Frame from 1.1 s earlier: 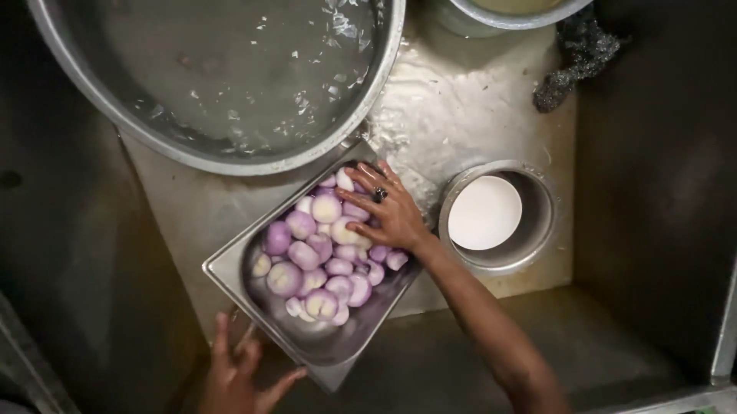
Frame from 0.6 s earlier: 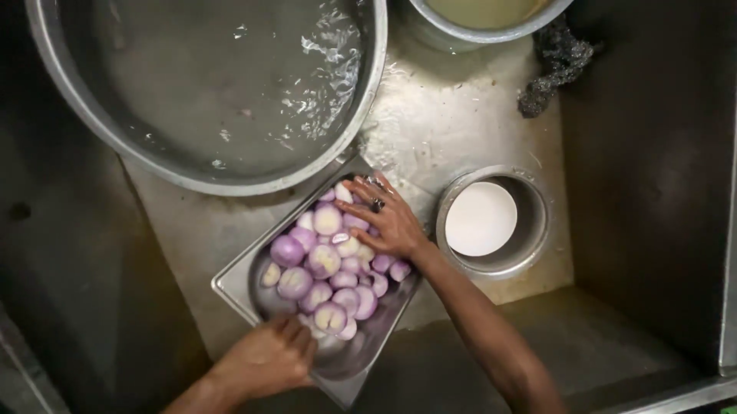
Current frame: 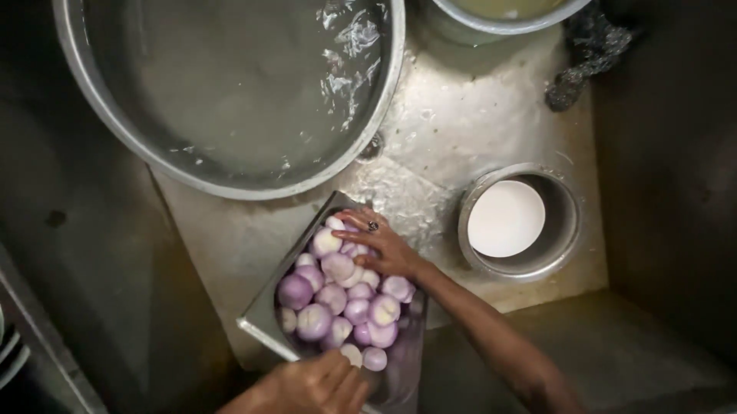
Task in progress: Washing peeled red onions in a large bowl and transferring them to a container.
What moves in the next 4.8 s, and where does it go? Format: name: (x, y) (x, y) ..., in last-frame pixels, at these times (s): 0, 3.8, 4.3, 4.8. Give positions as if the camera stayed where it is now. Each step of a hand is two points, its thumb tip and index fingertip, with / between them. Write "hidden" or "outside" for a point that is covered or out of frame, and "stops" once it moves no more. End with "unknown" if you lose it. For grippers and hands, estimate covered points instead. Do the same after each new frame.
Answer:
rectangular steel tray of peeled onions: (340, 305) (331, 360) (338, 357) (339, 310)
right hand: (353, 263)/(335, 234) (341, 332)/(304, 308) (347, 320)/(309, 294) (349, 276)/(308, 251)

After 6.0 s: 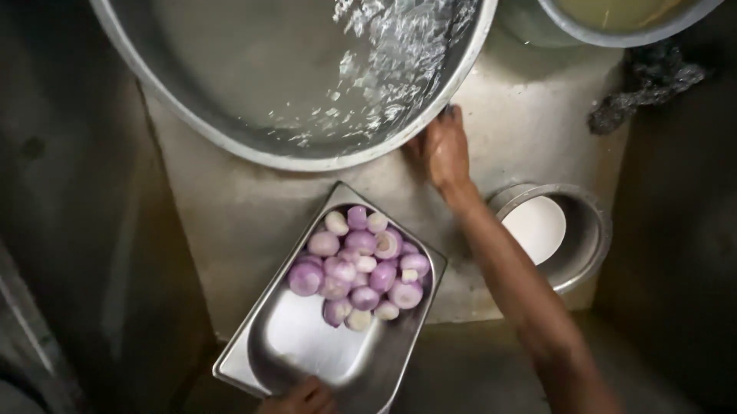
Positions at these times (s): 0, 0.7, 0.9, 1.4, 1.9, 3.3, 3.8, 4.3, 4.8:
rectangular steel tray of peeled onions: (334, 305) (341, 301) (337, 304) (340, 305) (346, 308) hidden hidden (306, 300) (320, 280)
single peeled red onion: hidden (411, 62) (413, 46) (372, 11) hidden (250, 345) (250, 345) (250, 345) (304, 294)
left hand: (316, 407)/(316, 404) (337, 408)/(329, 404) (337, 412)/(330, 407) (339, 413)/(333, 409) (334, 408)/(334, 402) unknown
right hand: (407, 133)/(416, 111) (416, 81)/(449, 24) (432, 53)/outside (378, 82)/(369, 22) (383, 15)/(383, 2) outside outside (401, 187)/(402, 176) (400, 207)/(400, 203)

